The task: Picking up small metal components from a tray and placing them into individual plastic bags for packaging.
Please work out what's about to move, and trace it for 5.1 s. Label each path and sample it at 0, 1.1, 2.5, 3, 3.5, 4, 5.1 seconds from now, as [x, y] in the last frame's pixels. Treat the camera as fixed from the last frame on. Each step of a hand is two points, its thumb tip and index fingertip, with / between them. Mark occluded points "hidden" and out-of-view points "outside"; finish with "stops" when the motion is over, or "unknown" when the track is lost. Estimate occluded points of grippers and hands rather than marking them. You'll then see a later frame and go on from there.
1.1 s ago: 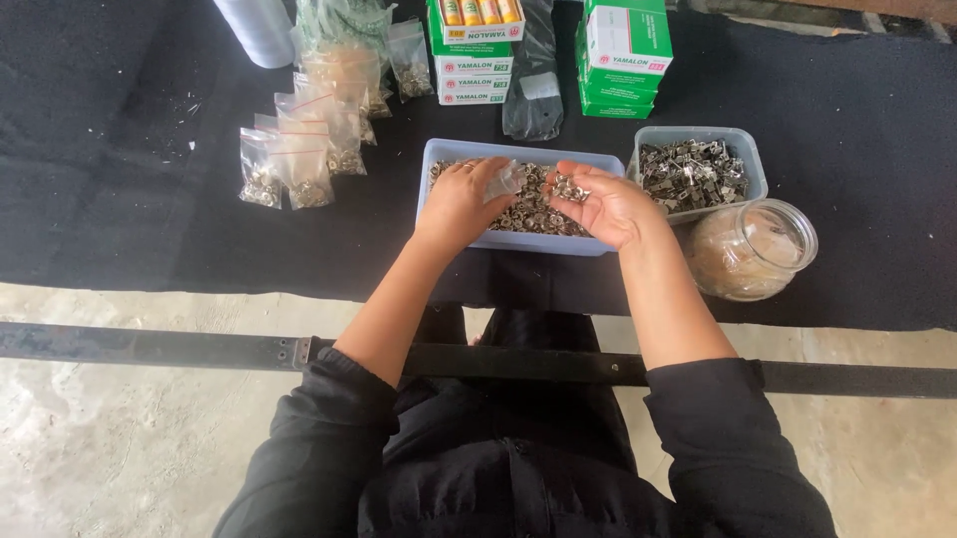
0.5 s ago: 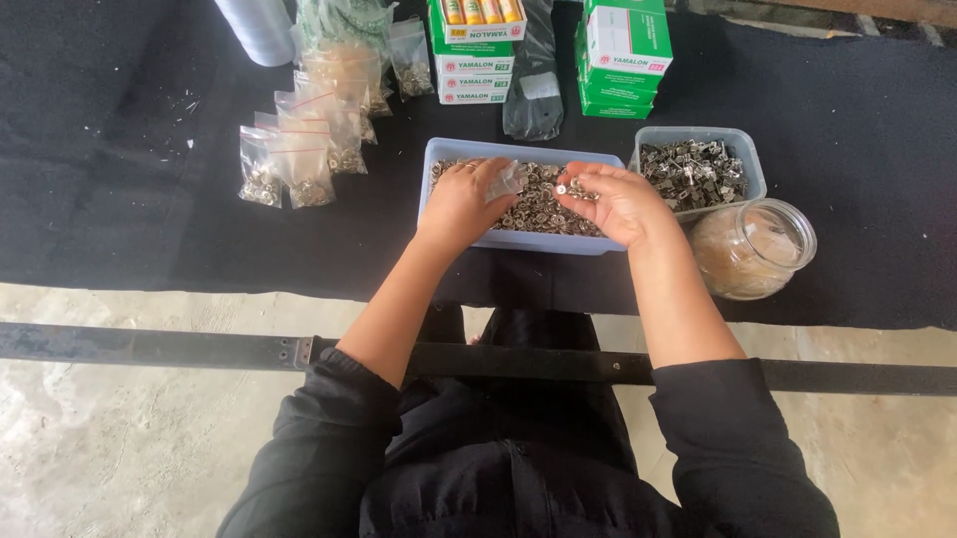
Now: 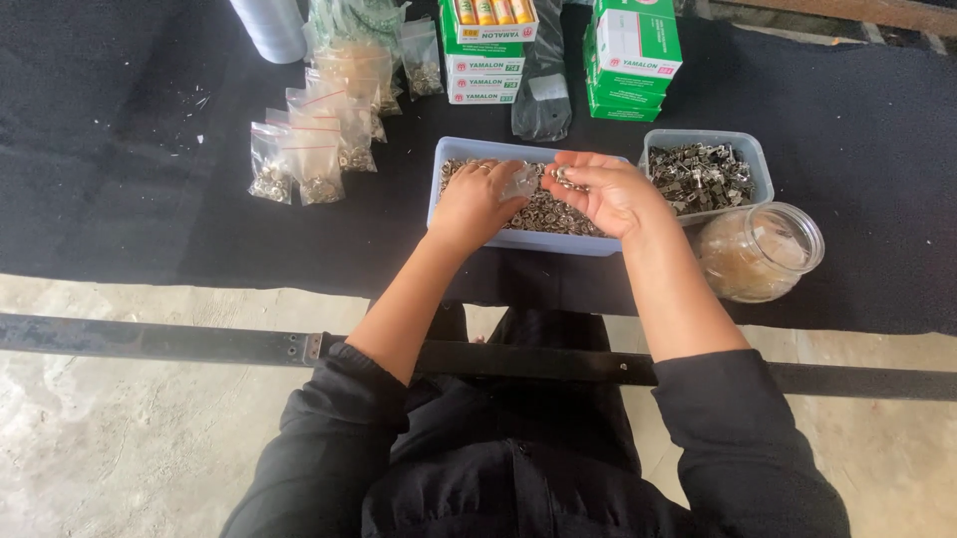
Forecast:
handful of small silver metal fasteners: [565, 178] [553, 173] [547, 171] [541, 174] stops
right hand: [564, 172]/[557, 158] [546, 165]/[543, 149] [542, 178]/[539, 157] [542, 177]/[536, 159] [542, 175]/[538, 158] [546, 178]/[537, 154] [543, 173]/[533, 152]

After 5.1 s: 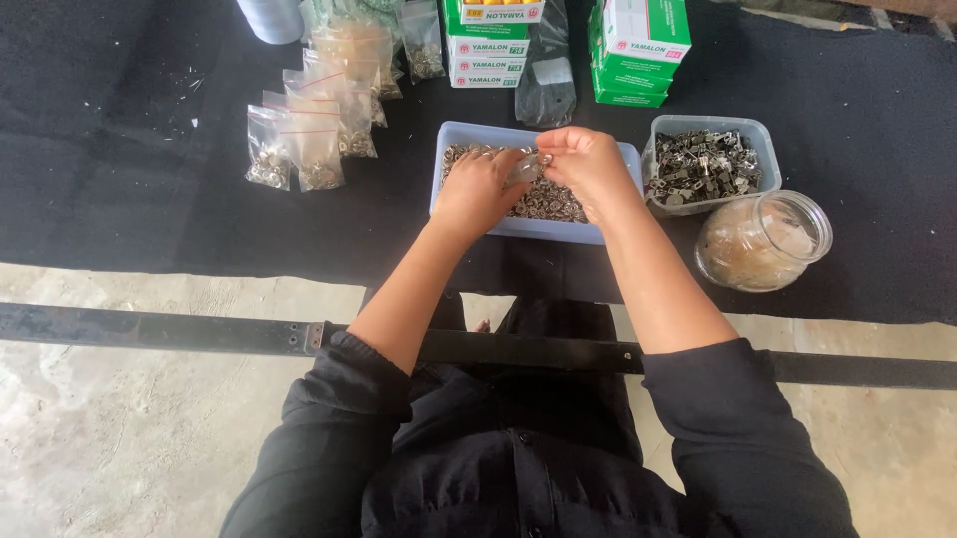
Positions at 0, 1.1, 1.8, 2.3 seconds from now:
right hand: [547, 160]/[536, 139] [554, 212]/[545, 176] [588, 170]/[582, 156] [586, 159]/[578, 155]

